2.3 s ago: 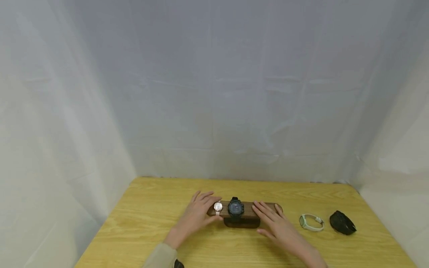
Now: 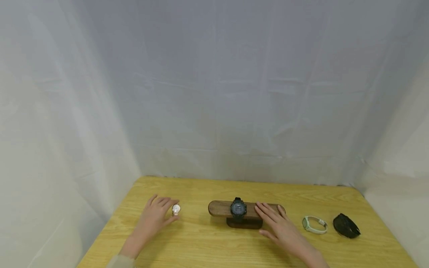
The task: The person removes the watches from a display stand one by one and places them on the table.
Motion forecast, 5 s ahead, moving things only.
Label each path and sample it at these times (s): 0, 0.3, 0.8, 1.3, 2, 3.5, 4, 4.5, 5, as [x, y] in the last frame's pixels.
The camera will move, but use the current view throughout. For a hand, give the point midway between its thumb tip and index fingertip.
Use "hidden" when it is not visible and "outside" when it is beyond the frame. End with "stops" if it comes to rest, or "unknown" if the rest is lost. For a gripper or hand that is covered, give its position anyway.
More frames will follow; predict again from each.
small white-faced watch: [176, 209] [175, 214] [181, 218] [183, 221] [183, 222] [176, 224] stops
left hand: [175, 207] [174, 212] [179, 216] [181, 220] [181, 220] [224, 202] [234, 204] stops

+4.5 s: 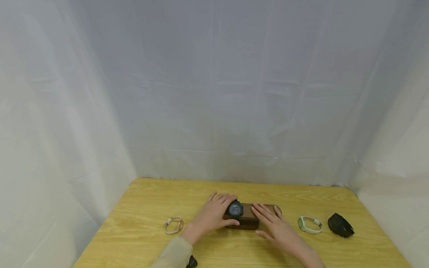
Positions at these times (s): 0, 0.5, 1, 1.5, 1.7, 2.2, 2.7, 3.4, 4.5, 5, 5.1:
black sports watch with blue-gray dial: [235, 209] [234, 209] [229, 210] [224, 209] [221, 209] [213, 209] [207, 208] [189, 205] [157, 206] [146, 212] [145, 214]
left hand: [232, 207] [231, 208] [226, 208] [221, 207] [218, 207] [212, 207] [205, 206] [187, 202] [158, 203] [146, 209] [145, 212]

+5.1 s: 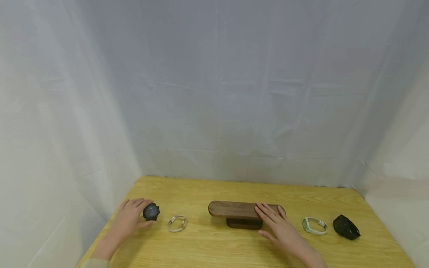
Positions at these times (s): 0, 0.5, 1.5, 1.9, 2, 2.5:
black sports watch with blue-gray dial: [151, 212] [151, 218] [155, 220] [154, 221] [154, 221] [157, 218]
left hand: [151, 210] [152, 214] [158, 215] [156, 215] [157, 215] [165, 205]

